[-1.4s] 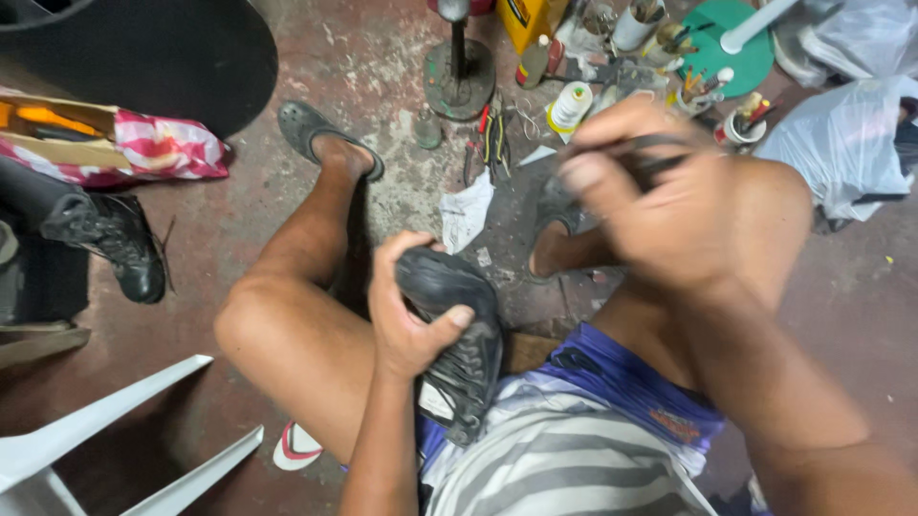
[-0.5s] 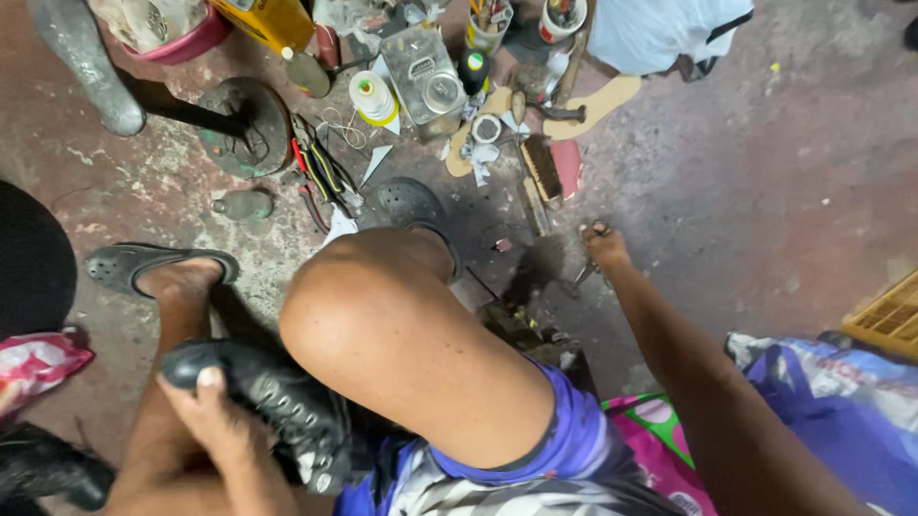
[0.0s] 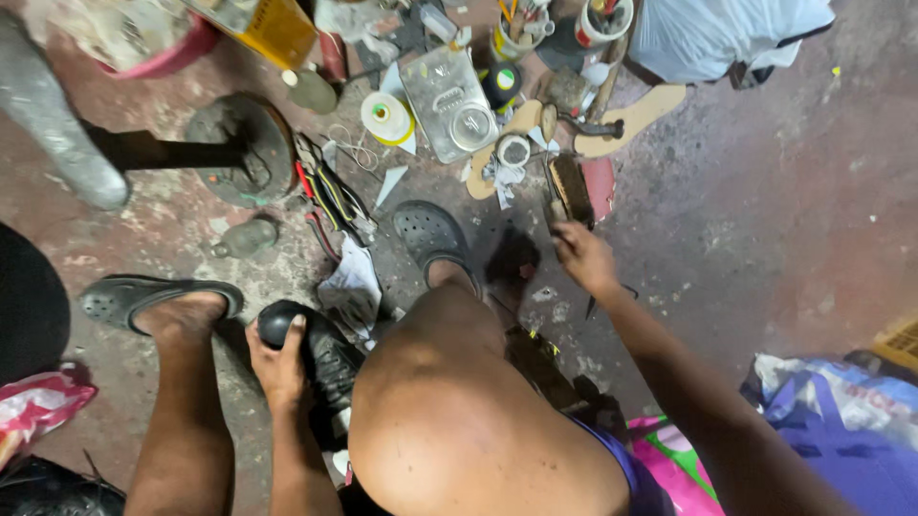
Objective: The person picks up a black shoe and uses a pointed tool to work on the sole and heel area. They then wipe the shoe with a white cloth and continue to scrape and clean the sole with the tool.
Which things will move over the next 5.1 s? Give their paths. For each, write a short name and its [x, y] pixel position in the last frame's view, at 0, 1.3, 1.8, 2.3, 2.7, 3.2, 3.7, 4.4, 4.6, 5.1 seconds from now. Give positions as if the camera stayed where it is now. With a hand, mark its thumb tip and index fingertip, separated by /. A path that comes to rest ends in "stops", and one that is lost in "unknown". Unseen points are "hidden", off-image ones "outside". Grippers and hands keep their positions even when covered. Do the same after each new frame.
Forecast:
black lace-up boot: [318, 365] [284, 313] stops
small white cloth: [503, 179] [424, 253] [431, 251] [425, 256] [427, 254] [434, 246] [404, 240] [362, 233] [366, 237] [325, 230]
small clear glass bottle: [247, 238] [247, 238] [247, 238] [247, 238] [247, 238] [247, 238] [282, 241] [333, 270] [335, 274] [310, 254]
left hand: [299, 320]/[273, 313] [409, 238]/[415, 234] [406, 246]/[399, 233] [404, 242]/[393, 232] [402, 244]/[397, 226] [258, 264]/[209, 278] [308, 247]/[268, 233] [359, 287]/[341, 262] [358, 287]/[338, 278] [341, 271]/[308, 242]
right hand: [552, 238]/[556, 219] [425, 252]/[411, 239] [433, 236]/[429, 228] [422, 233]/[414, 228] [419, 236]/[412, 233] [420, 230]/[412, 227] [393, 229]/[389, 219] [348, 219]/[341, 215] [351, 227]/[346, 223] [317, 225]/[308, 217]

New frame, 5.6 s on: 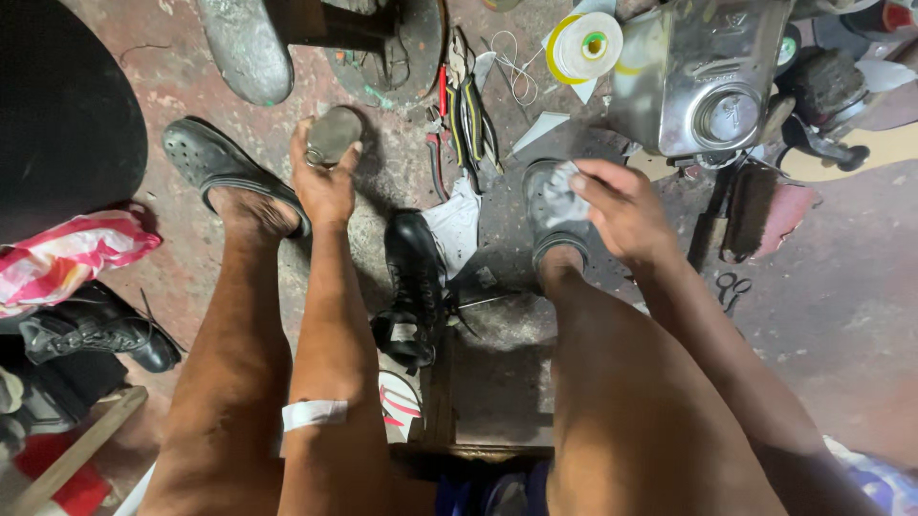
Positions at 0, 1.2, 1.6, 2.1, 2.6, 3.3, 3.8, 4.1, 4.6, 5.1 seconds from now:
black lace-up boot: [412, 290] [451, 407] outside outside outside outside outside hidden outside hidden
small white cloth: [562, 198] [820, 333] outside outside outside outside outside outside outside outside
small clear glass bottle: [331, 138] [354, 277] stops
left hand: [358, 147]/[309, 119] [463, 345]/[417, 259] outside outside outside outside outside unknown
right hand: [576, 183]/[562, 171] [856, 333]/[847, 307] outside unknown

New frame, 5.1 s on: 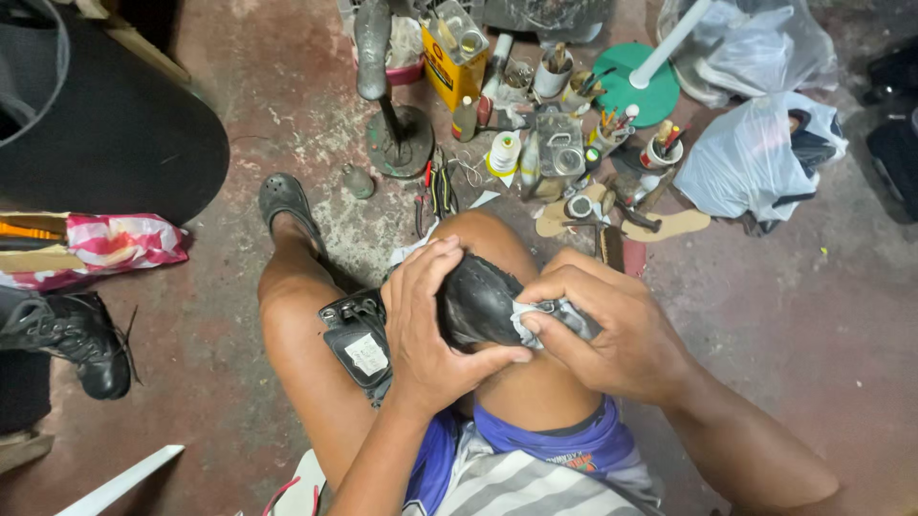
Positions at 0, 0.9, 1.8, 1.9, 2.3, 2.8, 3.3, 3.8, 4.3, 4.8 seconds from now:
black lace-up boot: [459, 312] [424, 329] [468, 323] [469, 315] [437, 298] [432, 289] [431, 299] [362, 312] [430, 319] [386, 314]
small white cloth: [545, 321] [524, 266] [598, 333] [610, 304] [619, 304] [538, 274] [582, 262] [581, 311] [579, 343] [579, 365]
left hand: [535, 353]/[455, 250] [553, 380]/[459, 294] [520, 345]/[462, 269] [522, 339]/[492, 286] [483, 321]/[436, 284] [483, 315]/[421, 250] [465, 302]/[407, 218] [234, 268]/[320, 199] [367, 283]/[409, 239] [296, 267]/[362, 242]
right hand: [530, 322]/[528, 301] [513, 265]/[510, 253] [598, 328]/[587, 320] [609, 290]/[601, 280] [622, 285]/[614, 278] [536, 269]/[529, 260] [582, 254]/[577, 241] [597, 327]/[593, 327] [589, 342]/[588, 347] [569, 366]/[582, 336]

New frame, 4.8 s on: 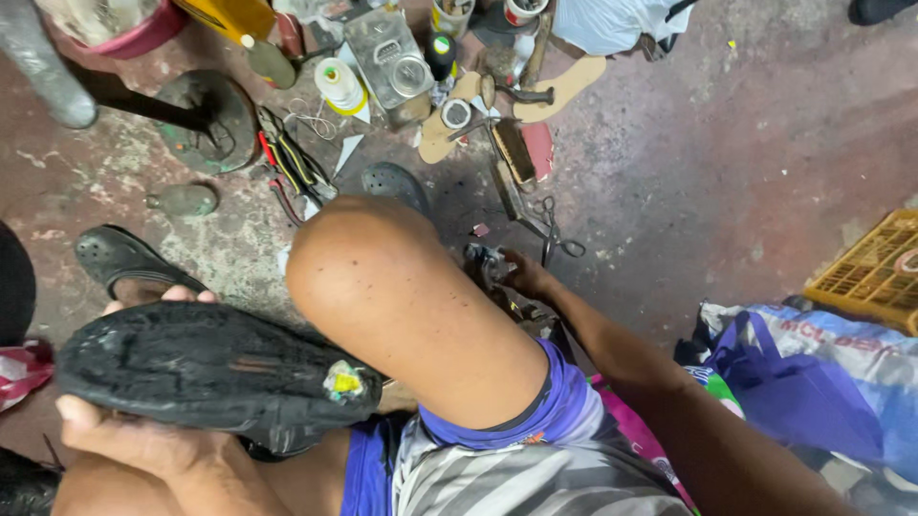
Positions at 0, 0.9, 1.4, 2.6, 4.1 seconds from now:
black lace-up boot: [222, 376] [264, 353] [227, 394] [268, 414] [277, 438]
dark metal scissors: [549, 234] [519, 217] [572, 170] outside outside
left hand: [43, 411]/[121, 322] [98, 379]/[205, 269] [33, 441]/[163, 282] [75, 399]/[137, 310] [84, 430]/[145, 316]
right hand: [484, 273]/[484, 236] [510, 202]/[529, 205] [567, 132]/[556, 145] [66, 393]/[90, 317] [162, 460]/[111, 353]

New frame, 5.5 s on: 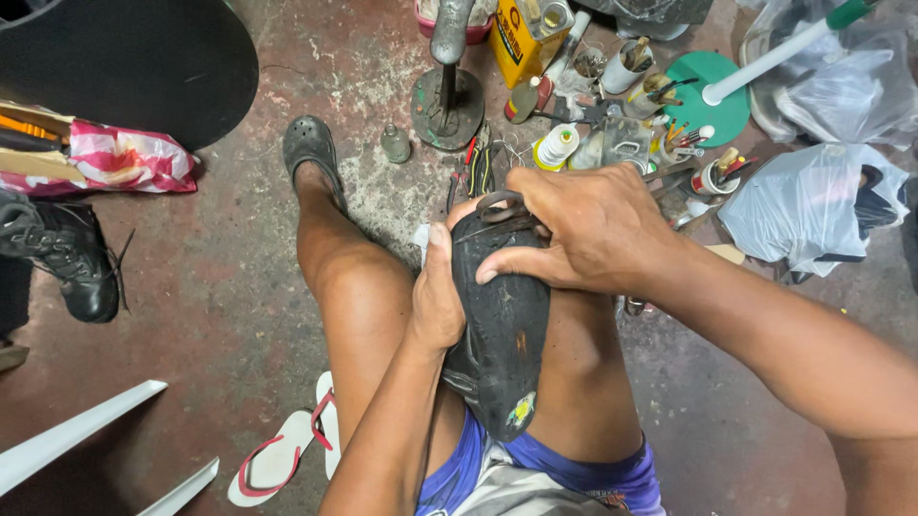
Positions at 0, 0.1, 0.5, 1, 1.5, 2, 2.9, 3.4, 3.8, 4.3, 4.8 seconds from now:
black lace-up boot: [502, 322] [502, 323] [500, 322] [510, 319] [483, 272] [468, 257] [490, 288] [482, 316] [482, 309] stops
dark metal scissors: [509, 215] [510, 215] [512, 214] [560, 202] [560, 205] [530, 208] [521, 214] [521, 249] [535, 251] [524, 257] [518, 255]
left hand: [432, 224]/[500, 201] [432, 224]/[500, 200] [432, 222]/[499, 200] [440, 269]/[508, 220] [405, 264]/[438, 156] [370, 233]/[461, 187] [408, 228]/[501, 224] [427, 233]/[515, 257] [422, 235]/[510, 255] [413, 238]/[501, 250] [403, 242]/[495, 241]
right hand: [486, 275]/[531, 206] [486, 272]/[532, 205] [483, 263]/[527, 205] [539, 262]/[571, 190] [515, 260]/[541, 207] [480, 291]/[519, 208] [480, 312]/[518, 216] [495, 286]/[536, 250] [500, 295]/[531, 252] [484, 298]/[522, 253] [474, 281]/[522, 253]

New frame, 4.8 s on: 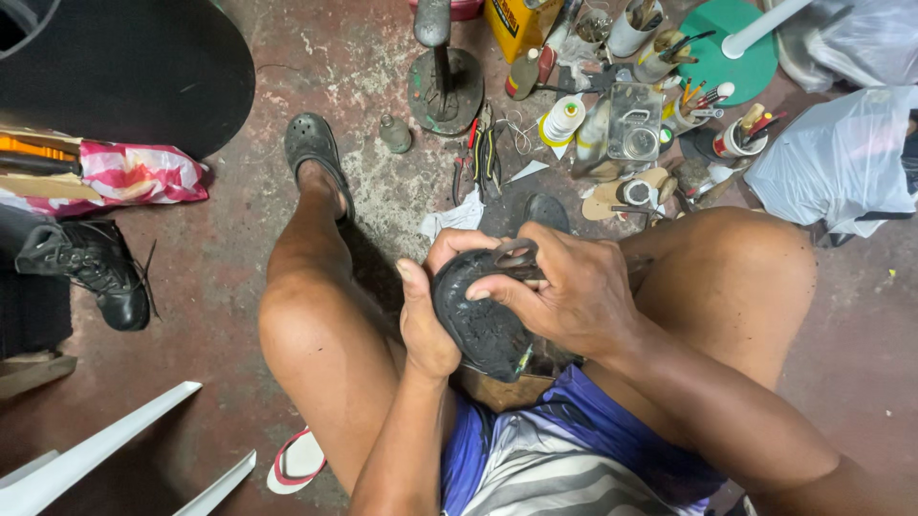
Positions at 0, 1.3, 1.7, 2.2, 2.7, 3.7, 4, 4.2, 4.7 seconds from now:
black lace-up boot: [480, 315] [472, 321] [465, 308] [465, 302] [467, 303] [472, 304] [476, 313] [478, 310] [479, 306]
dark metal scissors: [516, 262] [501, 272] [513, 260] [495, 295] [526, 250] [520, 252] [518, 260] [526, 262] [547, 265]
left hand: [395, 262]/[493, 249] [386, 258]/[481, 248] [385, 259]/[475, 244] [395, 248]/[486, 244] [388, 251]/[480, 240] [414, 248]/[490, 242] [413, 240]/[496, 247] [420, 250]/[501, 251] [417, 266]/[496, 250]
right hand: [473, 292]/[521, 259] [455, 312]/[497, 259] [485, 279]/[500, 251] [461, 328]/[505, 286] [511, 274]/[521, 257] [467, 308]/[520, 264] [466, 308]/[519, 265] [484, 314]/[525, 266] [530, 294]/[543, 275]

